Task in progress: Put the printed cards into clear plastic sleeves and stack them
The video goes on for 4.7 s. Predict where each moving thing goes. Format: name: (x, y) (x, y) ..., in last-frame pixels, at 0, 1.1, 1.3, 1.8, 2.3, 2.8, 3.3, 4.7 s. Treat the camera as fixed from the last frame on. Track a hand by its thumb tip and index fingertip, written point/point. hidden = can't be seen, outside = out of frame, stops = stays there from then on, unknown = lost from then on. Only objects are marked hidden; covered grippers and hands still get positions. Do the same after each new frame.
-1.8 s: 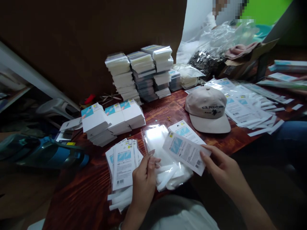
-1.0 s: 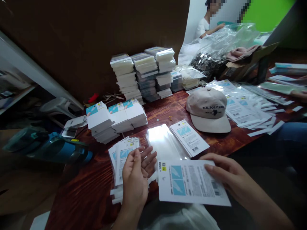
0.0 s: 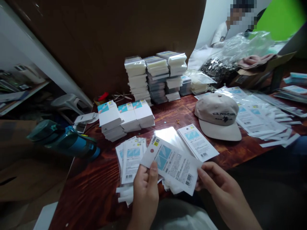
printed card: (172, 165) (137, 160) stops
clear plastic sleeve: (170, 165) (137, 161) stops
printed card: (199, 142) (197, 142) (202, 140) (208, 144) (191, 168) (188, 178) (172, 168) (159, 159)
clear plastic sleeve: hidden (172, 153) (172, 153) (164, 147) (153, 155) (153, 165) (171, 168) (159, 161)
left hand: (156, 162)/(156, 159) (147, 158)/(143, 158) (172, 156)/(164, 165) (166, 152)/(161, 164) (164, 155)/(162, 151) (153, 158)/(157, 155) (152, 164)/(152, 160) (172, 174)/(176, 185)
right hand: (198, 168)/(196, 170) (201, 151)/(213, 145) (211, 150)/(216, 146) (222, 151)/(221, 149) (204, 161)/(198, 160) (201, 165)/(196, 164) (193, 177)/(193, 184) (179, 173)/(173, 173)

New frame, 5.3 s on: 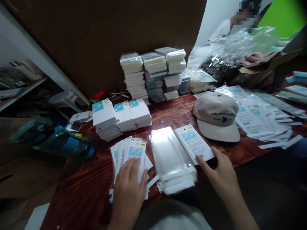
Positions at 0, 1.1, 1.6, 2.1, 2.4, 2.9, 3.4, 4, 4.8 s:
printed card: (135, 160) (129, 162) (129, 162) (129, 162) (129, 162) (129, 162) (129, 162) hidden hidden
clear plastic sleeve: (135, 161) (129, 164) (129, 164) (129, 164) (129, 164) (129, 164) (129, 164) hidden hidden
printed card: (194, 143) (206, 144) (196, 166) (198, 189) (188, 175) (171, 161) (161, 153) (126, 163) (126, 162)
clear plastic sleeve: (170, 155) (171, 153) (167, 153) (162, 155) (150, 159) (169, 161) (161, 155) (126, 164) (126, 163)
printed card: hidden hidden (195, 143) (195, 143) (195, 143) (195, 143) (195, 143) (195, 143) (202, 140)
left hand: (144, 171)/(140, 159) (161, 157)/(160, 149) (161, 156)/(162, 150) (152, 152)/(154, 144) (149, 150)/(153, 146) (144, 150)/(146, 145) (170, 167)/(175, 166) (124, 166)/(115, 157) (157, 155)/(160, 159)
right hand: (199, 155)/(210, 148) (214, 159)/(226, 151) (215, 165)/(211, 159) (210, 171)/(204, 171) (203, 164)/(199, 161) (192, 170)/(190, 173) (181, 165)/(181, 168) (200, 156)/(209, 149) (210, 152)/(218, 145)

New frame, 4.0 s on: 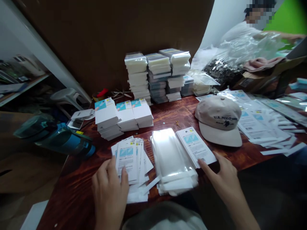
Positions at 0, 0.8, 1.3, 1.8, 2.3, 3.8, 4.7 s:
printed card: (196, 147) (204, 142) (186, 187) (173, 174) (164, 161) (133, 161) (133, 161)
clear plastic sleeve: (171, 157) (170, 155) (146, 160) (145, 160) (164, 162) (133, 162) (133, 162)
printed card: hidden hidden (197, 146) (197, 146) (197, 146) (203, 145) (190, 195)
clear plastic sleeve: hidden hidden hidden hidden hidden (171, 154) (164, 168)
left hand: (125, 165)/(116, 156) (159, 155)/(161, 159) (140, 149)/(142, 148) (139, 157)/(141, 154) (159, 167)/(159, 160) (162, 156)/(158, 161) (155, 157)/(156, 159)
right hand: (202, 158)/(211, 151) (213, 155)/(221, 148) (204, 178)/(197, 173) (189, 169)/(187, 165) (181, 168)/(183, 159) (210, 159)/(220, 151) (205, 181)/(197, 177)

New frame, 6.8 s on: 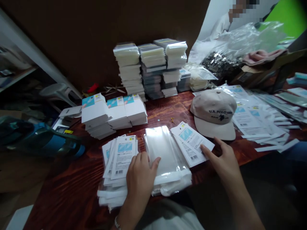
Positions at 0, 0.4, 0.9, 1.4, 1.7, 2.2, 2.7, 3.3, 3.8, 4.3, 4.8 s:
printed card: (198, 141) (201, 141) (185, 183) (177, 191) (173, 171) (150, 161) (143, 158) (121, 154) (125, 153) stops
clear plastic sleeve: (164, 153) (163, 153) (146, 159) (135, 159) (148, 166) (150, 162) (144, 160) (121, 155) (125, 154) stops
printed card: hidden hidden (189, 143) (189, 143) (189, 143) (189, 143) (189, 143) (189, 143) (189, 143) (195, 138) (197, 139)
clear plastic sleeve: hidden hidden hidden hidden hidden hidden hidden (162, 156) (162, 156) (157, 144) (146, 157)
left hand: (157, 158)/(151, 164) (153, 157)/(153, 163) (143, 153)/(141, 153) (135, 159)/(135, 154) (140, 166)/(141, 159) (137, 168)/(140, 158) (130, 170)/(135, 161) (111, 154)/(106, 150) (156, 151)/(148, 161) (151, 149)/(148, 149) (149, 152)/(144, 149)

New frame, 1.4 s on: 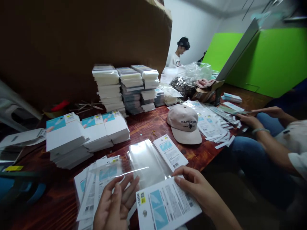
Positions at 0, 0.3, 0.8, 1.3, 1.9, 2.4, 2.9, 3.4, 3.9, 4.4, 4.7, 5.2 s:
printed card: (167, 204) (161, 184) (138, 180) (131, 179) (102, 183) (107, 180) (107, 180) (107, 180) (107, 180) (107, 180) (107, 180) hidden
clear plastic sleeve: (122, 182) (137, 187) (138, 181) (132, 180) (102, 184) (107, 181) (107, 181) (107, 181) (107, 181) (107, 181) (107, 181) hidden
printed card: (171, 152) (171, 152) (171, 152) (171, 152) (171, 152) (171, 152) (175, 147) (177, 148) (164, 195) (142, 194) (132, 180) (100, 188)
clear plastic sleeve: hidden hidden hidden hidden (148, 172) (148, 172) (143, 160) (134, 177) (120, 196) (139, 194) (131, 182) (100, 190)
left hand: (123, 182)/(121, 177) (129, 188)/(128, 181) (127, 191)/(127, 180) (119, 195)/(122, 185) (91, 185)/(82, 182) (143, 168)/(136, 182) (138, 167)/(134, 168) (137, 171)/(131, 169) (125, 181)/(122, 177) (121, 187)/(121, 180) (144, 196)/(150, 199) (94, 205)/(89, 194)
right hand: (175, 177)/(173, 178) (173, 169)/(172, 170) (162, 188)/(163, 191) (154, 195)/(153, 199) (176, 161)/(186, 152) (178, 160)/(185, 151) (184, 155)/(188, 149) (187, 156)/(190, 152) (174, 178)/(172, 176) (162, 190)/(167, 201) (154, 186)/(158, 190) (178, 165)/(186, 156)

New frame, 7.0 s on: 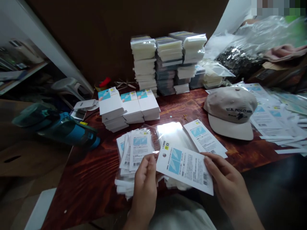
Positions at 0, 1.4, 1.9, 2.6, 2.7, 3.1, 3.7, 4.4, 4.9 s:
printed card: (185, 167) (179, 170) (175, 165) (163, 159) (160, 169) (136, 149) stops
clear plastic sleeve: (156, 163) (150, 160) (174, 165) (164, 160) (161, 170) (136, 151) (136, 148) stops
printed card: (203, 138) (203, 138) (203, 138) (203, 138) (203, 138) (203, 138) (222, 139) (225, 150) (196, 168)
clear plastic sleeve: hidden hidden hidden hidden hidden (178, 150) (178, 150) (177, 149) (164, 149)
left hand: (154, 157)/(159, 157) (144, 159)/(145, 156) (160, 162)/(163, 159) (177, 182)/(186, 182) (173, 181)/(179, 174) (139, 164)/(137, 173) (176, 152)/(166, 159) (169, 151)/(168, 155) (163, 157)/(162, 151)
right hand: (206, 159)/(202, 155) (206, 167)/(203, 160) (201, 178)/(201, 182) (185, 174)/(181, 173) (183, 178)/(177, 171) (217, 154)/(224, 149) (231, 152)/(238, 149) (239, 160)/(237, 156) (213, 162)/(209, 158)

